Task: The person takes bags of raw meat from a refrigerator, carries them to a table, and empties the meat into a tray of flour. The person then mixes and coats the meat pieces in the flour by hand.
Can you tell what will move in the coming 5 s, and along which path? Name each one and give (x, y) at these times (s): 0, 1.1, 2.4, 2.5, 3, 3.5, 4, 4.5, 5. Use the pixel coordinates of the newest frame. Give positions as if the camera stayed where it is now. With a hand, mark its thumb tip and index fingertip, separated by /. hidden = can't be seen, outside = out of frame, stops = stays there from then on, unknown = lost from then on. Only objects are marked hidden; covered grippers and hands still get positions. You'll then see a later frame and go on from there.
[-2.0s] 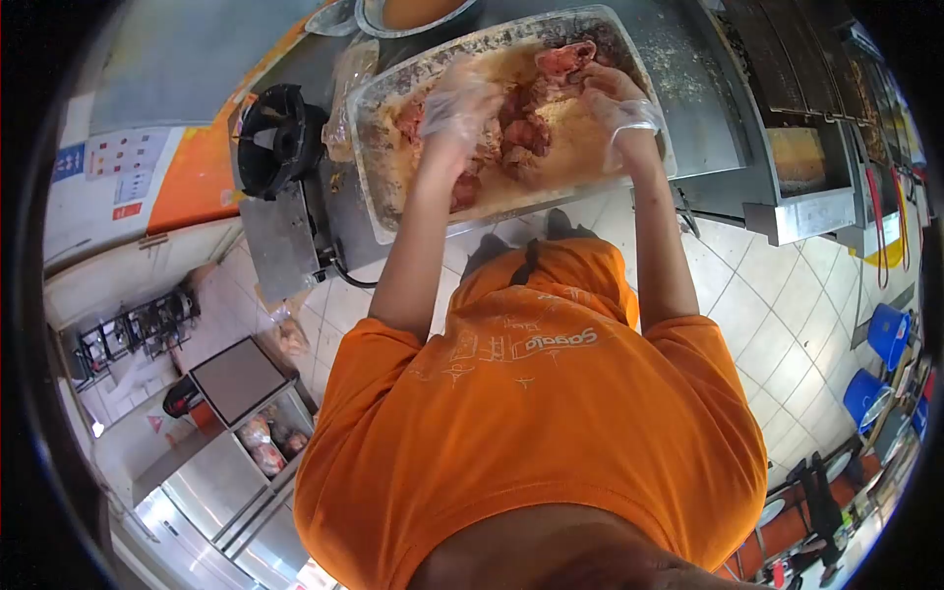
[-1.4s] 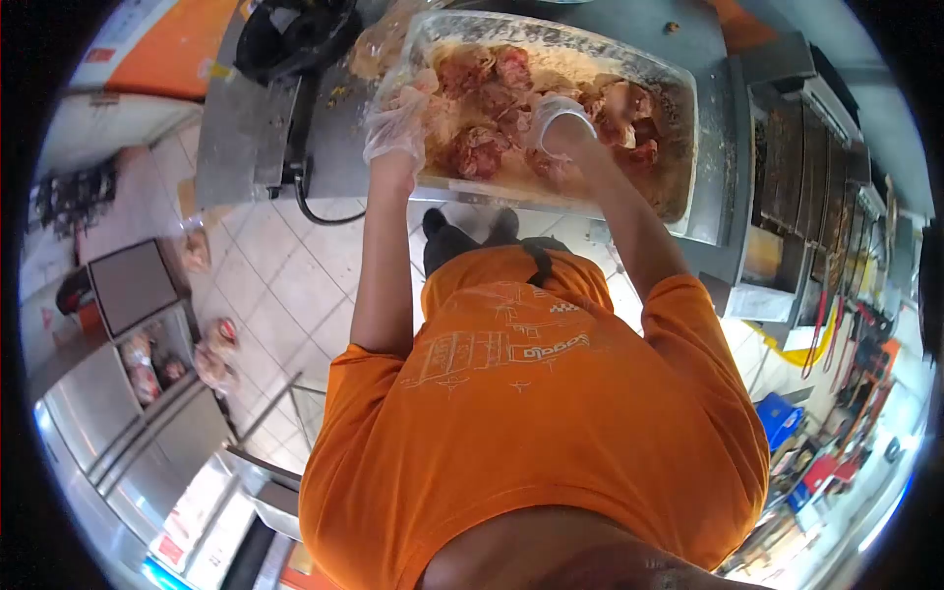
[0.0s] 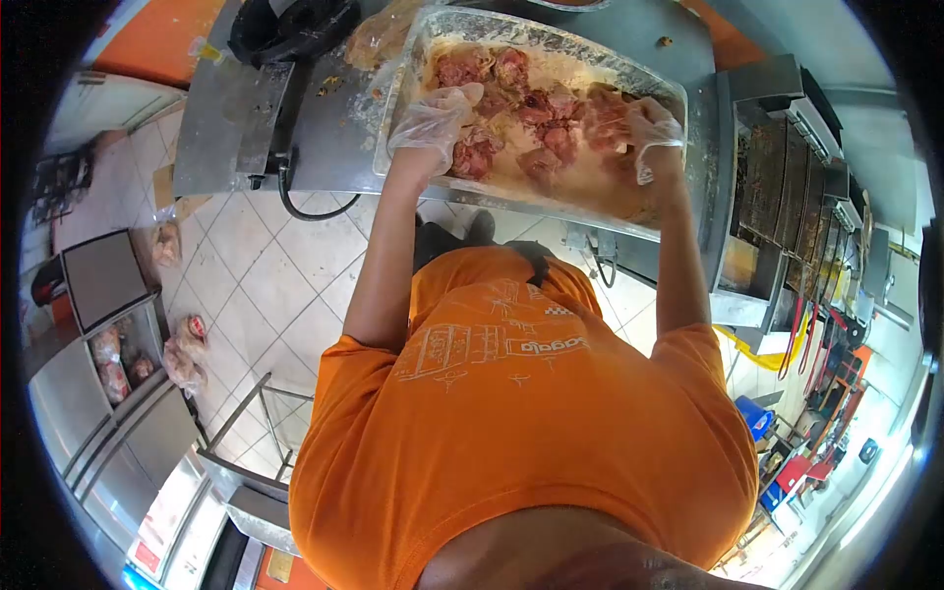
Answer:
pink raw meat piece: (472, 156) (472, 160) (509, 153) (510, 151) (488, 134) (549, 131) (559, 141) (571, 149) (560, 142)
left hand: (459, 109)/(457, 100) (431, 135)/(433, 120) (525, 157)/(506, 147) (496, 155)/(496, 136) (504, 133)/(507, 113) (552, 101)/(553, 102) (592, 114)/(568, 110) (590, 110)/(567, 111) (468, 135)/(449, 127)
right hand: (625, 112)/(621, 111) (496, 154)/(469, 131) (519, 163)/(513, 128) (529, 161)/(526, 126) (547, 154)/(547, 110) (571, 155)/(573, 109) (558, 154)/(578, 121) (578, 159)/(609, 132) (653, 133)/(683, 112)

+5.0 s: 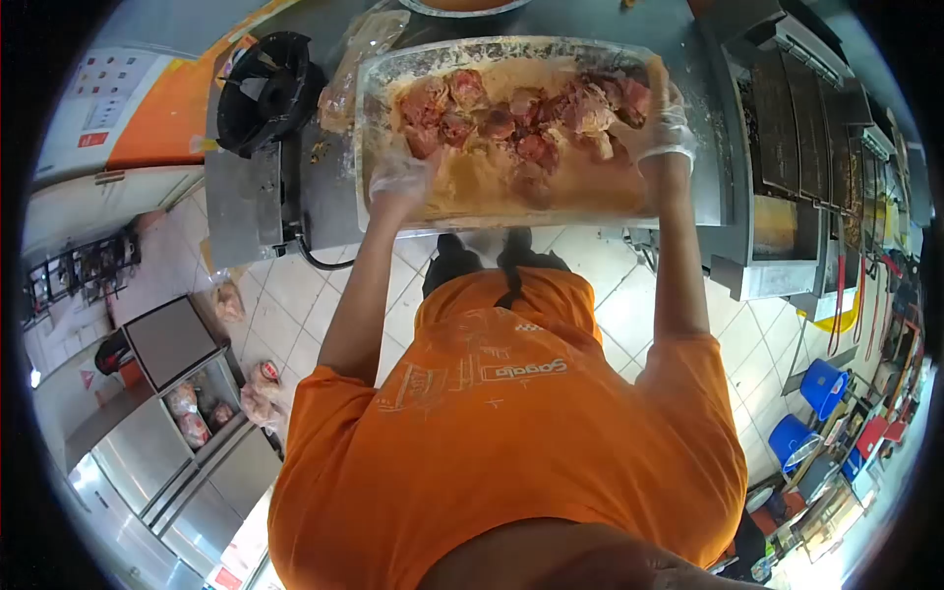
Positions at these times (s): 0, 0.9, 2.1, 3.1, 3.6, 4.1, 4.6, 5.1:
bony raw meat piece: (587, 106) (566, 87) (574, 98) stops
flour-coated raw meat piece: (423, 105) (412, 92) (426, 104) (446, 92) (428, 107) (456, 103) (443, 105) (423, 111)
small floured meat piece: hidden hidden (449, 110) (455, 120) (504, 106) (484, 113) (466, 118) (496, 103)
left hand: (435, 172)/(418, 170) (447, 97)/(425, 101) (433, 105)/(423, 129) (443, 126)/(438, 128) (441, 117)/(429, 107) (461, 128)/(472, 109) (454, 108)/(463, 99) (430, 118)/(444, 102)
right hand: (611, 116)/(638, 80) (561, 89)/(562, 58) (429, 130)/(448, 102) (446, 134)/(452, 96) (491, 122)/(497, 100) (463, 128)/(471, 107) (454, 134)/(469, 103) (474, 112)/(487, 88)

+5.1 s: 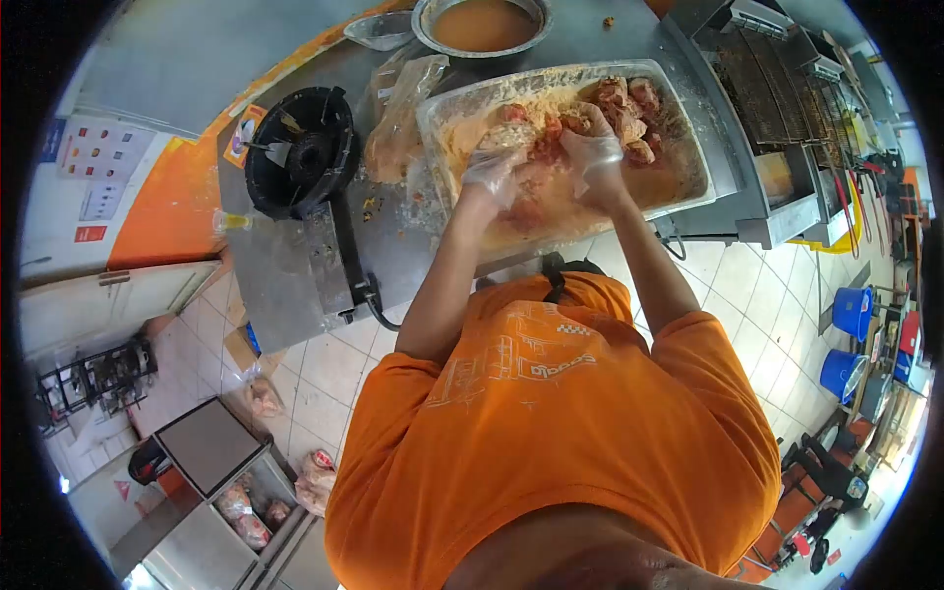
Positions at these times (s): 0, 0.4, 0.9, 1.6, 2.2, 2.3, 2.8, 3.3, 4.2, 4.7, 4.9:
flour-coated raw meat piece: (506, 140) (494, 164) (462, 163) hidden hidden hidden hidden hidden hidden hidden hidden
round raw meat piece: (513, 115) (513, 115) (507, 115) (557, 100) hidden hidden hidden hidden hidden hidden hidden
small floured meat piece: (577, 122) (623, 122) hidden hidden hidden hidden hidden hidden hidden hidden hidden
left hand: (517, 144)/(522, 130) (500, 172)/(477, 146) (489, 171)/(465, 157) (530, 171)/(514, 169) (500, 154)/(486, 144) (504, 153)/(491, 140) (547, 167)/(533, 160) (537, 171)/(524, 158) (506, 180)/(483, 156) (503, 146)/(480, 147) (502, 156)/(493, 157)
right hand: (560, 133)/(565, 112) (613, 140)/(612, 114) (512, 127)/(514, 109) (559, 106)/(554, 88) (590, 163)/(581, 142) (590, 151)/(585, 139) (593, 135)/(593, 107) (589, 184)/(583, 160) (618, 152)/(632, 118) (610, 104)/(624, 85) (617, 118)/(618, 101)

